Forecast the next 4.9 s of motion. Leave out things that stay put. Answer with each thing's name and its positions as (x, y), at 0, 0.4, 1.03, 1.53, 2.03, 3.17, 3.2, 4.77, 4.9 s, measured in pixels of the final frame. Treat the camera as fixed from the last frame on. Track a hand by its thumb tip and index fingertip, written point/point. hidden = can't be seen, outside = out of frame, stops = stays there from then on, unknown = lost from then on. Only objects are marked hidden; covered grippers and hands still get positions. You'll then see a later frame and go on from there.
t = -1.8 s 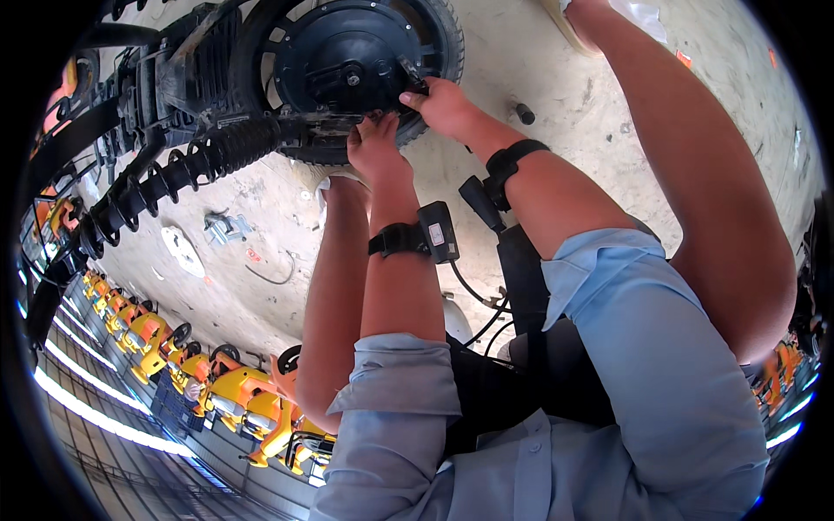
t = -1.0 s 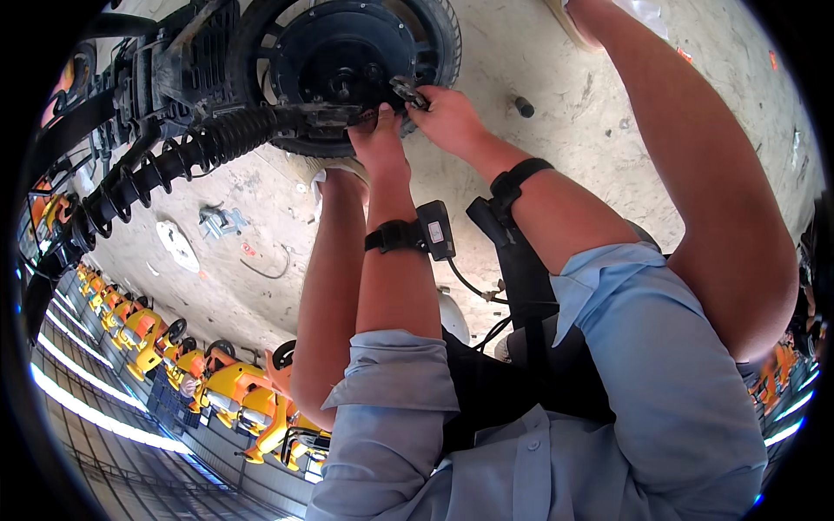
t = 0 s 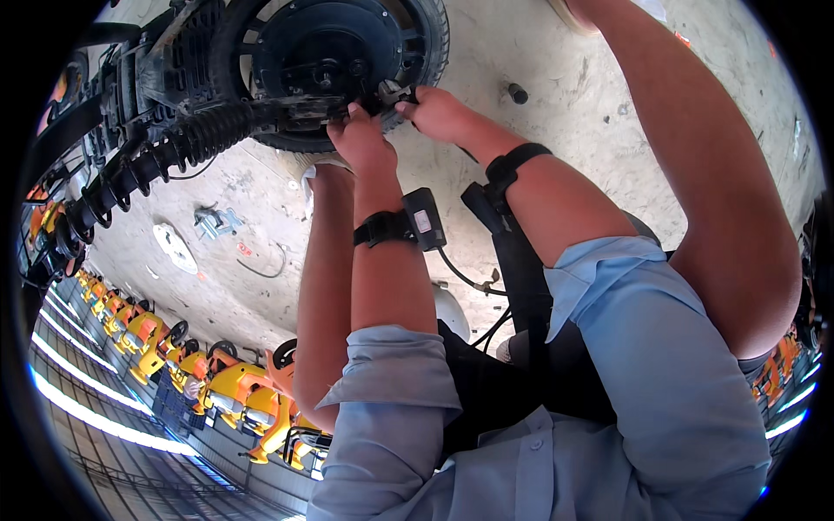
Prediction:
adjustable wrench with black handle: (409, 98) (427, 80) (414, 89) (408, 91) (414, 91) (425, 83) (425, 81) hidden hidden
left hand: (356, 105)/(343, 102) (355, 102)/(343, 100) (354, 96)/(346, 93) (354, 100)/(341, 95) (352, 108)/(355, 107) (314, 135)/(311, 126) (320, 131)/(318, 123) (297, 142)/(308, 97) (351, 110)/(339, 63)
right hand: (403, 96)/(419, 98) (408, 84)/(415, 88) (408, 104)/(425, 106) (409, 104)/(418, 96) (414, 104)/(419, 95) (391, 90)/(405, 93) (390, 89)/(405, 92) (354, 73)/(322, 102) (393, 23)/(335, 56)

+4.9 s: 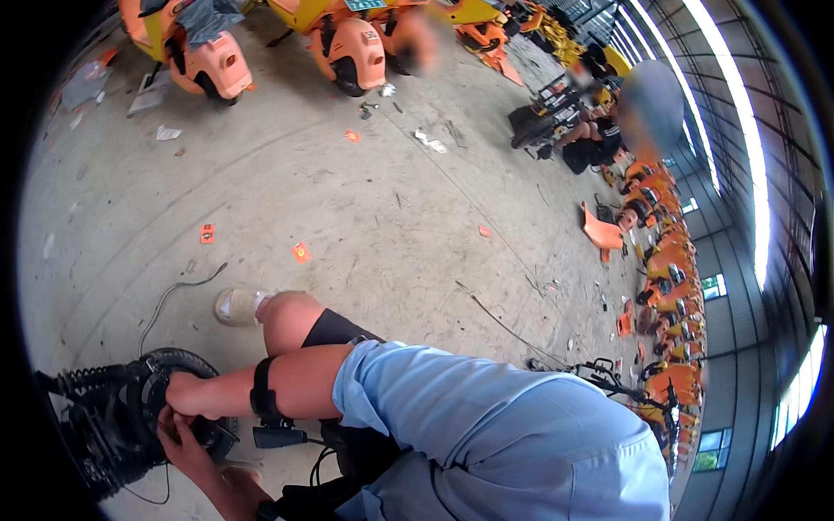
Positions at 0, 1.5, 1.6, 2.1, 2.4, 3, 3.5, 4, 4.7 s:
left hand: (177, 413)/(171, 404) (146, 407)/(151, 405) (148, 405)/(149, 403) (148, 401)/(146, 398) (145, 407)/(141, 400) (155, 408)/(147, 404) (168, 401)/(160, 396) (143, 423)/(146, 413) (127, 436)/(132, 428)
right hand: (174, 389)/(170, 403) (150, 390)/(150, 384) (150, 394)/(152, 388) (151, 395)/(148, 386) (149, 397)/(144, 385) (158, 402)/(155, 393) (169, 393)/(168, 382) (159, 395)/(165, 393) (156, 397)/(159, 398)

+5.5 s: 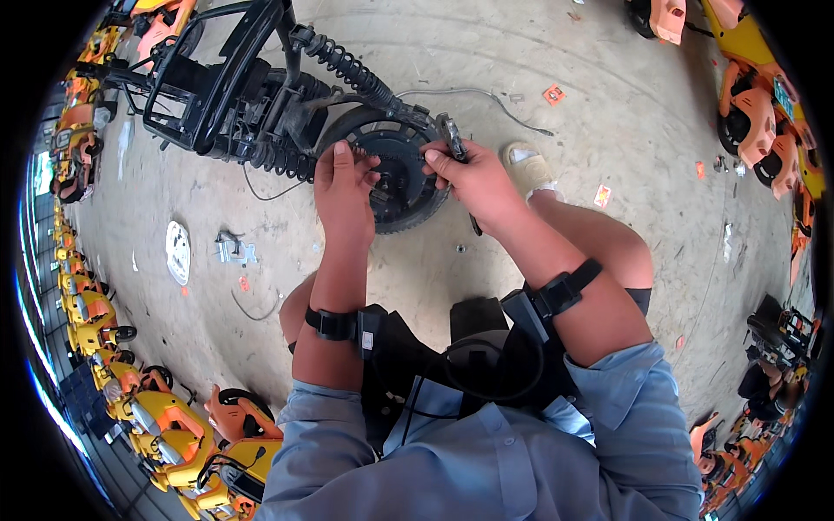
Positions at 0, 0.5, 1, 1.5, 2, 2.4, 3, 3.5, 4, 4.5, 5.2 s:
thin metal coil spring: (361, 154) (381, 156) (382, 159) (382, 166) (385, 169) (386, 170) (373, 167) (382, 156) (383, 160) (388, 158) (376, 160)
left hand: (340, 146)/(348, 144) (400, 157)/(395, 148) (411, 170)/(397, 151) (411, 172)/(394, 154) (416, 175)/(402, 157) (417, 178)/(403, 159) (404, 167)/(388, 151) (385, 156)/(388, 147) (378, 158)/(383, 150) (406, 163)/(400, 148) (404, 163)/(397, 148)
right hand: (430, 155)/(425, 154) (430, 157)/(425, 155) (428, 160)/(426, 161) (430, 157)/(429, 164) (428, 152)/(431, 169) (429, 151)/(431, 179) (430, 147)/(425, 170) (426, 154)/(425, 172) (423, 162)/(423, 167) (428, 162)/(431, 152) (434, 143)/(433, 151)

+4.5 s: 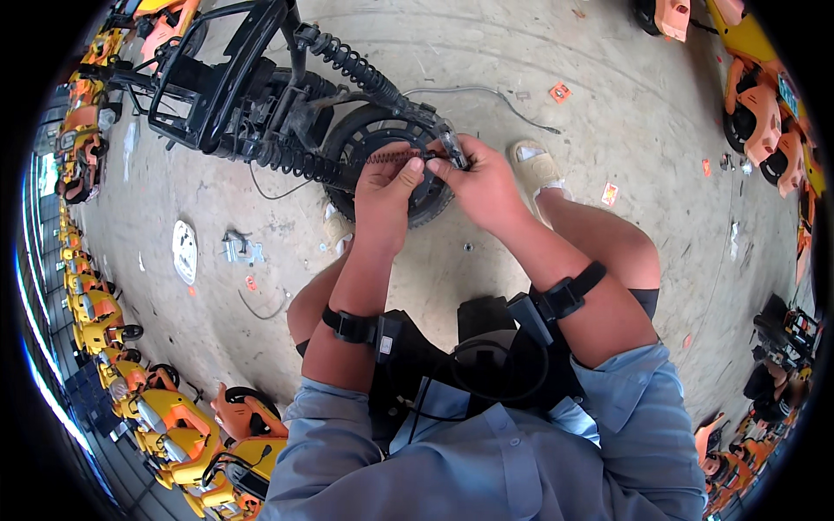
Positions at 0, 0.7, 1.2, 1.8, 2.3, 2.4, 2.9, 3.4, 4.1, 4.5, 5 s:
adjustable wrench with black handle: (460, 160) (472, 147) (493, 131) (496, 134) (489, 139) (489, 139) (468, 154) (475, 147) (462, 157) (460, 161) (458, 165)
thin metal coil spring: (394, 156) (382, 159) (410, 177) (399, 176) (386, 172) (386, 172) (381, 155) (401, 169) (409, 172) stops
small black rubber sleeve: hidden hidden (453, 129) (456, 126) (455, 133) (455, 133) (442, 154) (440, 145) (431, 159) hidden hidden
left hand: (412, 162)/(406, 146) (410, 162)/(403, 147) (426, 179)/(422, 160) (414, 175)/(412, 157) (409, 167)/(403, 148) (410, 166)/(406, 148) (384, 153)/(397, 147) (419, 167)/(414, 150) (423, 175)/(418, 157) stops
right hand: (434, 161)/(438, 151) (440, 141)/(439, 149) (462, 122)/(456, 119) (462, 129)/(459, 120) (458, 138)/(455, 131) (457, 140)/(456, 132) (444, 161)/(447, 157) (444, 151)/(442, 144) (436, 163)/(436, 153) (438, 166)/(437, 155) (436, 171)/(440, 157)

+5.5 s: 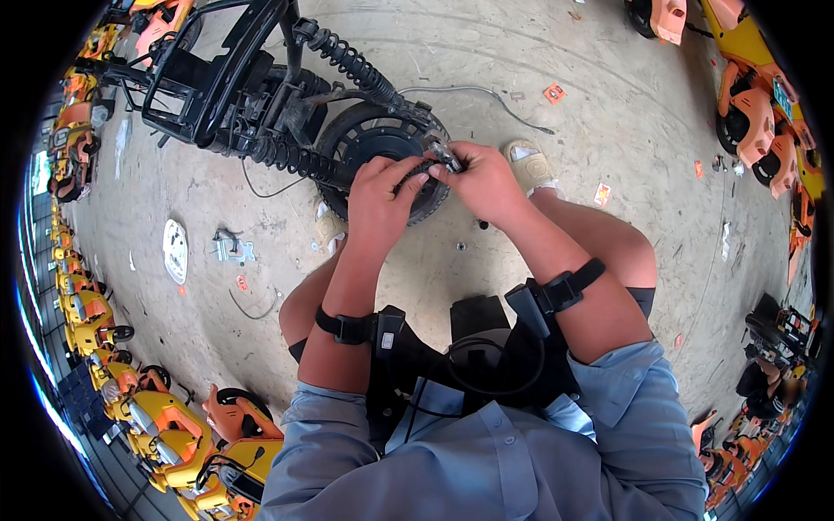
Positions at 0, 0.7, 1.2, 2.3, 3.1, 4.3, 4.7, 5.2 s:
adjustable wrench with black handle: (455, 165) (455, 160) (448, 168) (464, 156) (498, 142) (483, 160) stops
thin metal coil spring: (409, 175) (403, 172) (402, 172) (398, 190) (395, 174) (415, 168) stops
left hand: (420, 178)/(417, 160) (418, 173)/(410, 155) (416, 169)/(406, 157) (397, 155)/(413, 160) (418, 171)/(420, 160) (433, 167)/(429, 151) stops
right hand: (434, 172)/(438, 158) (434, 168)/(435, 156) (441, 179)/(427, 160) (434, 171)/(430, 142) (454, 140)/(461, 132) (447, 152)/(446, 149) (446, 154)/(445, 150) (445, 160)/(444, 153)

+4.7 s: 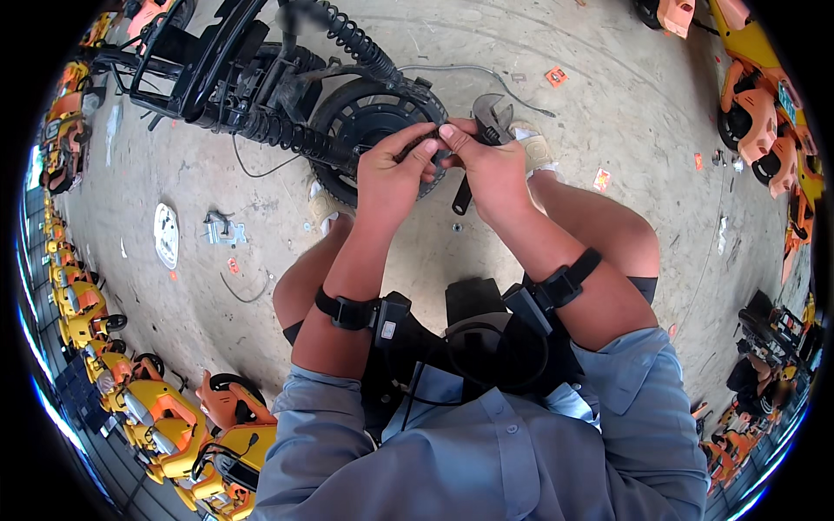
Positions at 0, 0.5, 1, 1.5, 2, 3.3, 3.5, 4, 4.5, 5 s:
adjustable wrench with black handle: (486, 138) (483, 143) (480, 141) (500, 115) (484, 121) (480, 137) (485, 135) (489, 132) (484, 138) (477, 142)
small black rubber sleeve: hidden hidden (437, 128) (455, 106) (435, 119) hidden hidden hidden hidden hidden
right hand: (448, 130)/(447, 126) (447, 136)/(446, 130) (449, 131)/(447, 122) (467, 101)/(464, 100) (448, 113)/(446, 112) (445, 130)/(441, 127) (446, 129)/(442, 129) (452, 122)/(447, 120) (447, 129)/(444, 125) (444, 133)/(440, 132)

